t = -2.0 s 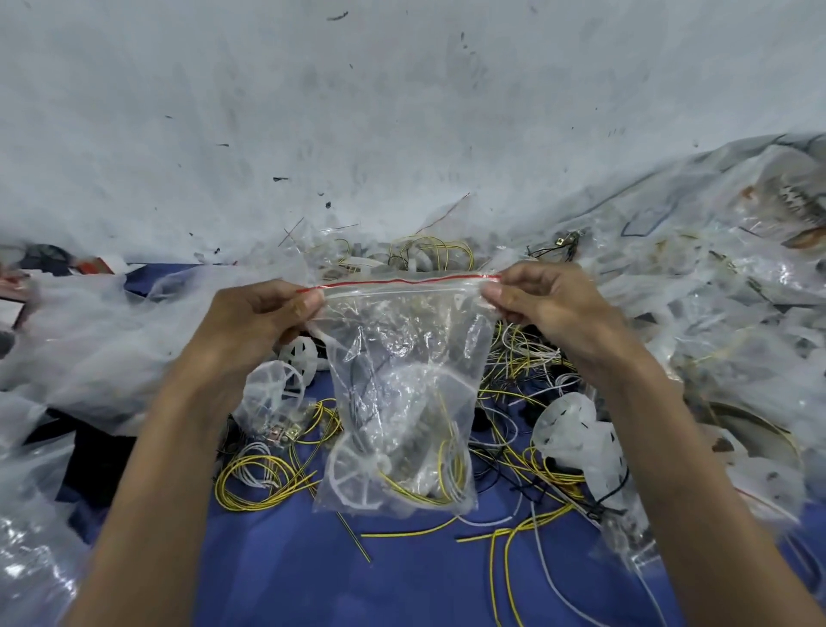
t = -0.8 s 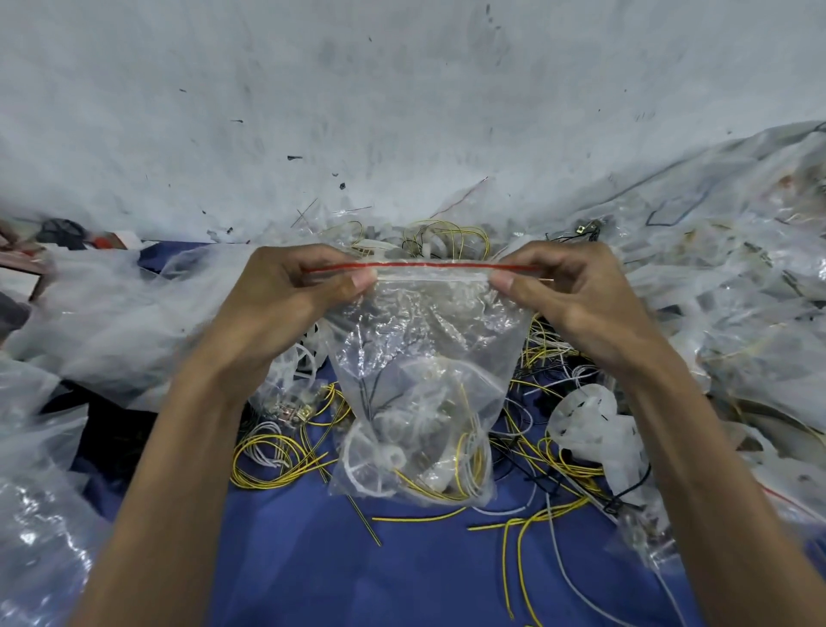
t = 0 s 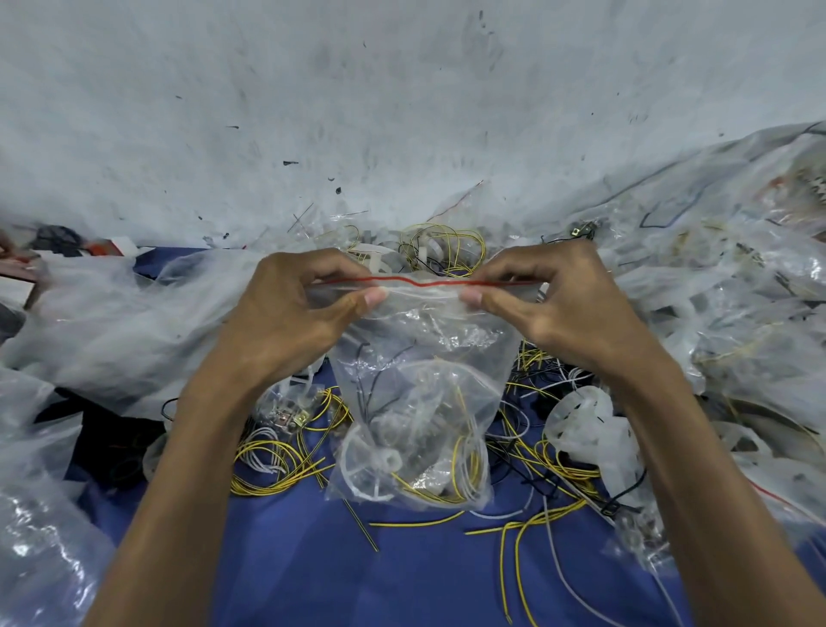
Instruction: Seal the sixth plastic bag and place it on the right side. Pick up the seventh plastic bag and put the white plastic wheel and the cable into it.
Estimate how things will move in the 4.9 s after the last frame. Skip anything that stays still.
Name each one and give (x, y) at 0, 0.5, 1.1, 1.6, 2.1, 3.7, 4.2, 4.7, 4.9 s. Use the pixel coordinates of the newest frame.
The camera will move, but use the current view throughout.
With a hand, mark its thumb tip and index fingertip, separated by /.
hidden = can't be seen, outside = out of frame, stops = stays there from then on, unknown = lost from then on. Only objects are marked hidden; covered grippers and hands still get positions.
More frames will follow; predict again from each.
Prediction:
filled clear zip bag with red seal: (417, 390) (419, 393) (421, 395) (421, 397) (422, 394) (425, 349) (772, 240) (738, 214) (738, 214)
left hand: (385, 290)/(384, 288) (396, 295)/(386, 298) (410, 300)/(406, 293) (423, 293)/(417, 293) (422, 285)/(433, 287) (372, 215)/(356, 228) (415, 328)/(416, 332) (320, 271)/(322, 267) (314, 306)/(319, 304)
right hand: (459, 294)/(457, 289) (456, 300)/(453, 288) (448, 293)/(452, 297) (428, 298)/(434, 303) (433, 280)/(433, 292) (437, 376)/(456, 254) (642, 204)/(660, 199) (637, 245)/(672, 247) (578, 245)/(592, 239)

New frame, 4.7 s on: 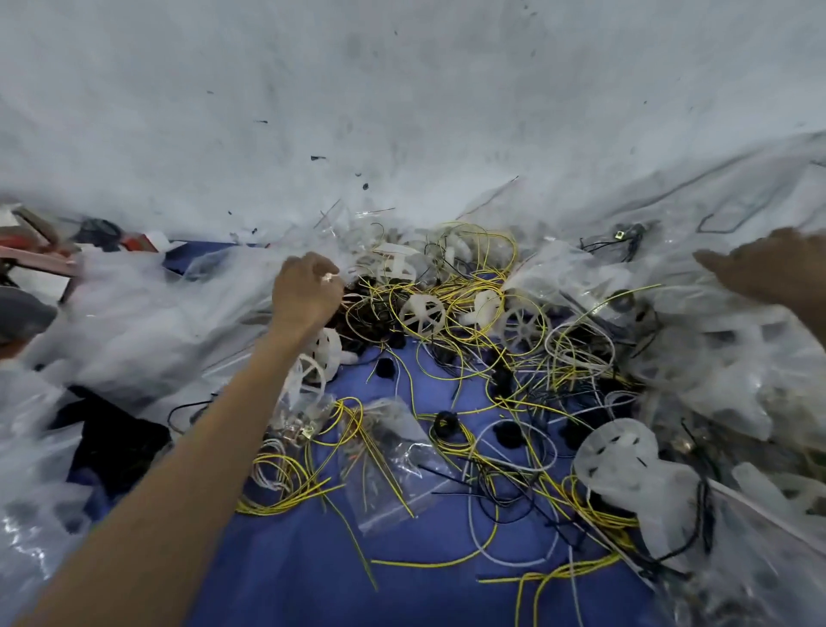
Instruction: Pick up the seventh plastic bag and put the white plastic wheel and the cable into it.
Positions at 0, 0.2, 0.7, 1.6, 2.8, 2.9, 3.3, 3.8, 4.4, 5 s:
clear zip bag with red seal: hidden (322, 255) (282, 136) (379, 396) (344, 475) (338, 477) (343, 466) (344, 473) (359, 512) (359, 514)
coiled black cable: (697, 517) (697, 517) (697, 517) (697, 517) (697, 517) (697, 517) (697, 517) (672, 527) (653, 408) (669, 438)
white plastic spoked wheel: (616, 459) (616, 459) (616, 459) (616, 459) (616, 459) (616, 459) (616, 459) (616, 459) (562, 419) (563, 426)
white plastic spoked wheel: (669, 509) (669, 509) (669, 509) (669, 509) (669, 509) (669, 509) (669, 509) (669, 509) (640, 422) (621, 458)
left hand: (336, 277)/(339, 273) (332, 311)/(338, 307) (274, 187)/(263, 143) (412, 454)/(396, 419) (420, 467)/(394, 454) (408, 459)/(385, 462) (318, 403)/(322, 444) (356, 424)/(356, 466) (372, 467)/(351, 504) (370, 466)/(345, 505)
right hand: (694, 256)/(736, 258) (623, 255)/(640, 249) (483, 244)/(482, 238) (418, 396)/(428, 417) (391, 453)/(402, 462) (392, 444)/(404, 460) (427, 411)/(449, 429) (683, 591)/(612, 443) (643, 359)/(608, 355) (623, 383)/(613, 381)

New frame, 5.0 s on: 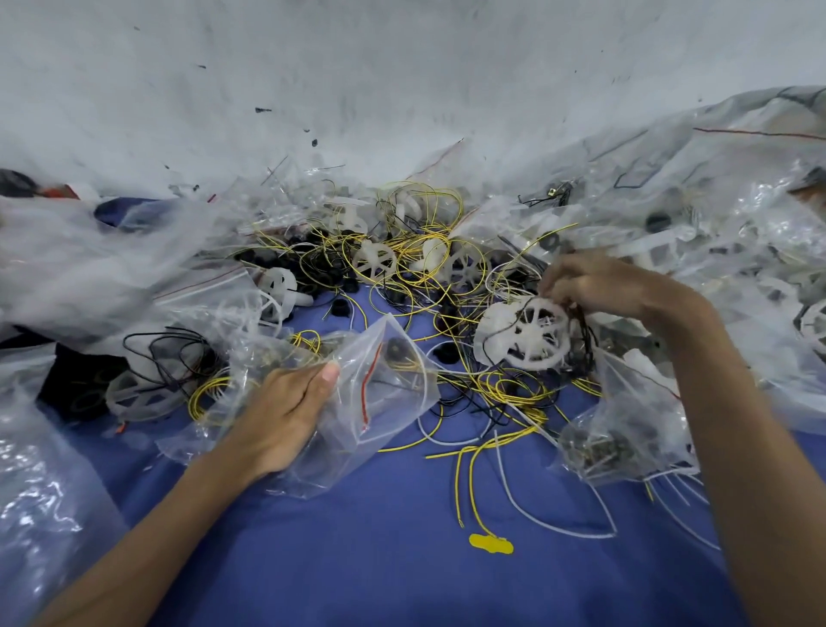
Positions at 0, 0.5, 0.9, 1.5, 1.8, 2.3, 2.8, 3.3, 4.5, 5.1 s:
clear zip bag with red seal: (320, 407) (323, 409) (323, 412) (321, 407) (320, 408) (322, 407) (322, 406) (307, 412) (252, 387) (239, 372)
coiled black cable: (578, 334) (571, 342) (563, 337) (578, 242) (581, 244) (635, 204) (408, 279) (376, 368) hidden hidden
white plastic spoked wheel: (536, 334) (533, 364) stops
left hand: (329, 364)/(307, 404) (332, 367)/(309, 408) (334, 368)/(307, 408) (332, 362)/(307, 404) (333, 363)/(310, 405) (335, 360)/(309, 406) (338, 353)/(319, 398) (322, 329)/(327, 378) (335, 374)/(337, 356) (325, 411)/(336, 323)
right hand: (545, 296)/(537, 295) (541, 359)/(533, 333) (554, 378)/(547, 362) (615, 216)/(598, 224) (605, 210)/(575, 215) (627, 185)/(617, 193) (422, 274)/(415, 255) (439, 362)/(371, 343) (336, 379)/(308, 364) (330, 400)/(321, 393)

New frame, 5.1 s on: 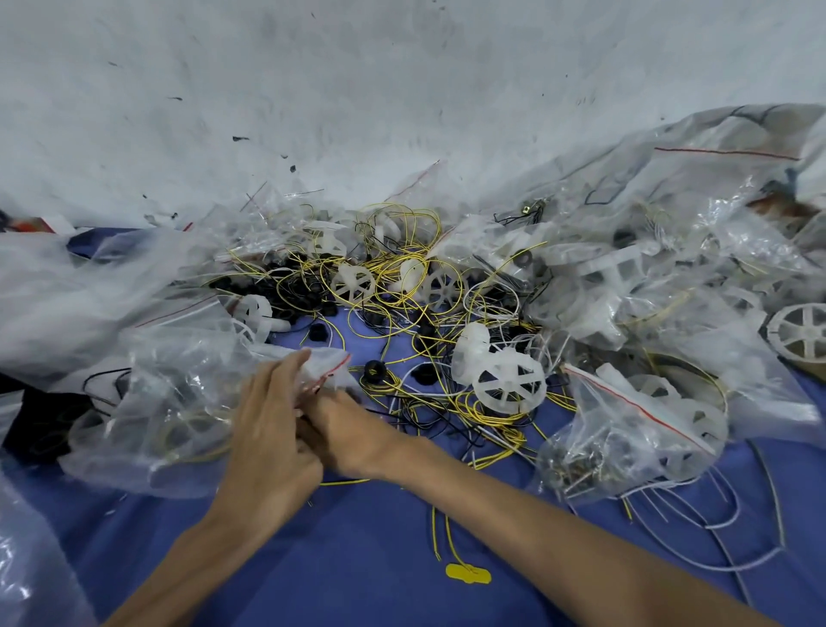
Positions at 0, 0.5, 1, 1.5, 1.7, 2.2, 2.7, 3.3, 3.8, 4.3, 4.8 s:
clear zip bag with red seal: (206, 407) (260, 356) (266, 376) (269, 391) (275, 391) (278, 394) (275, 396) (272, 377) (280, 391) (268, 409) (276, 405)
coiled black cable: hidden hidden (217, 389) hidden hidden hidden hidden hidden hidden (227, 446) (242, 434)
coiled white cable: hidden hidden hidden hidden hidden (507, 401) (515, 397) (495, 277) (394, 362) (336, 390) (288, 401)
left hand: (297, 443)/(308, 352) (300, 440)/(371, 384) (294, 453)/(334, 362) (267, 420)/(314, 364) (282, 415)/(327, 373) (291, 414)/(312, 362) (299, 414)/(305, 352) (277, 395)/(258, 327) (314, 420)/(321, 342) (316, 432)/(326, 343) (379, 461)/(399, 355)

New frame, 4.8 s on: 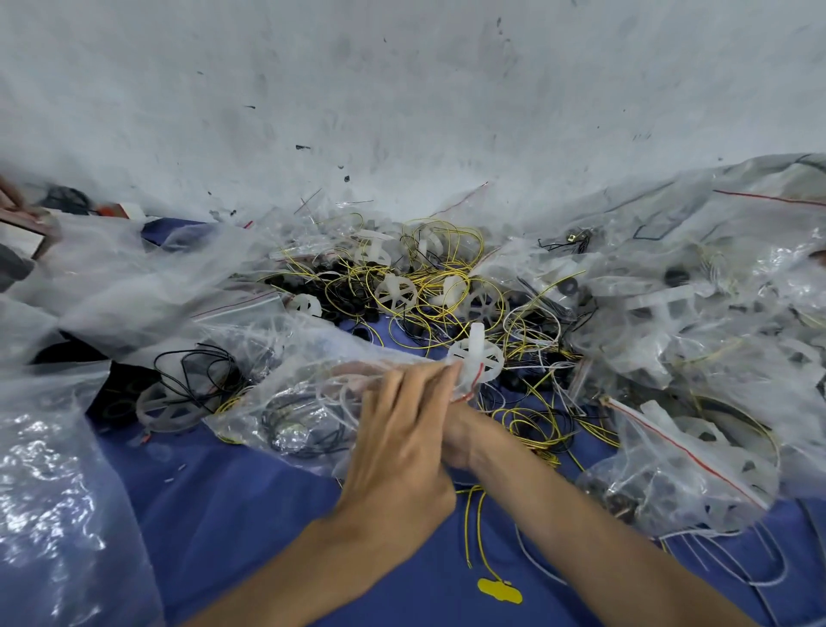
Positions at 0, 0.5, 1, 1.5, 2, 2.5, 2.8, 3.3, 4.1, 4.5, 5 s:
clear zip bag with red seal: (329, 401) (364, 415) (294, 453) (295, 453) (294, 447) (295, 440) (296, 437) (277, 432) (280, 393) (293, 376) (262, 410)
coiled black cable: (299, 424) (325, 455) (272, 503) (269, 507) (268, 500) (264, 494) hidden hidden hidden hidden hidden
coiled white cable: (338, 398) (310, 438) (275, 488) (276, 485) (272, 487) (266, 485) (266, 481) (249, 453) hidden hidden hidden
white plastic spoked wheel: (475, 358) (475, 358) (475, 358) (475, 358) (483, 366) (485, 337) (495, 325) (381, 375) (282, 408) (255, 400) (238, 429)
left hand: (423, 466)/(449, 367) (417, 479)/(445, 367) (372, 436)/(356, 344) (369, 440)/(355, 348) (365, 418)/(356, 343) (365, 401)/(375, 357) (360, 396)/(363, 342) (337, 406)/(357, 333) (340, 429)/(389, 344) (333, 427)/(370, 342) (313, 409)/(333, 322)

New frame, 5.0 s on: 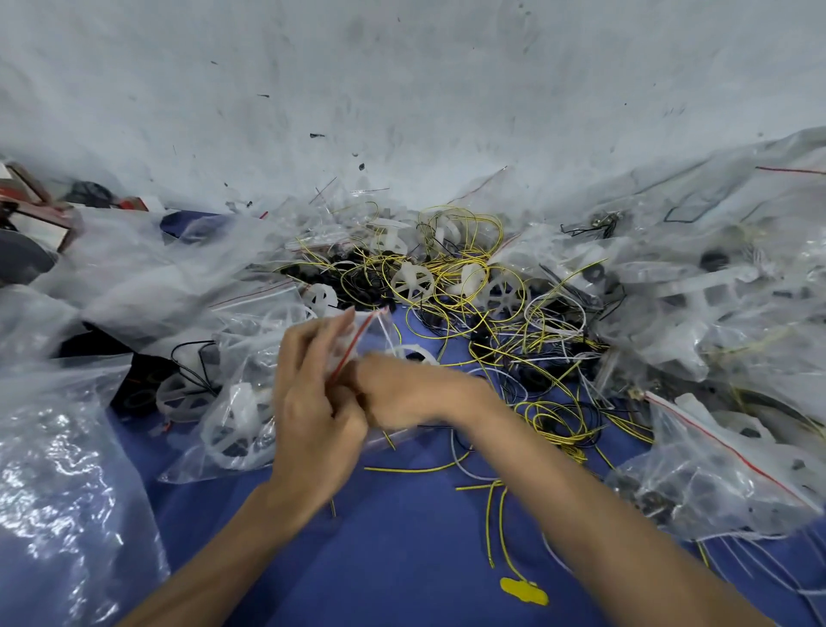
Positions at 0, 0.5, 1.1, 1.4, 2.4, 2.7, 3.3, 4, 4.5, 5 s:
clear zip bag with red seal: (277, 401) (273, 402) (278, 399) (282, 395) (362, 394) (356, 394) (327, 386) (327, 393) (368, 378) (396, 350)
white plastic spoked wheel: (241, 424) (223, 430) (232, 434) (236, 434) hidden hidden hidden hidden hidden (342, 397)
white plastic spoked wheel: (410, 363) (405, 381) (426, 344) (461, 316) (514, 278) (461, 303) (385, 350) (340, 359) (344, 372) (412, 411)
left hand: (329, 400)/(348, 311) (330, 394)/(385, 338) (337, 375)/(352, 323) (328, 372)/(334, 320) (388, 392)/(416, 324) (391, 371)/(404, 316) (335, 374)/(376, 278) (397, 415)/(458, 321) (435, 377)/(481, 289) (371, 210)/(377, 188)
right hand: (351, 400)/(341, 412) (413, 355)/(414, 343) (438, 342)/(441, 331) (469, 316)/(477, 301) (506, 294)/(504, 223) (485, 358)/(431, 244) (395, 392)/(361, 299) (380, 399)/(357, 382) (415, 349)/(394, 349) (444, 268)/(470, 280)

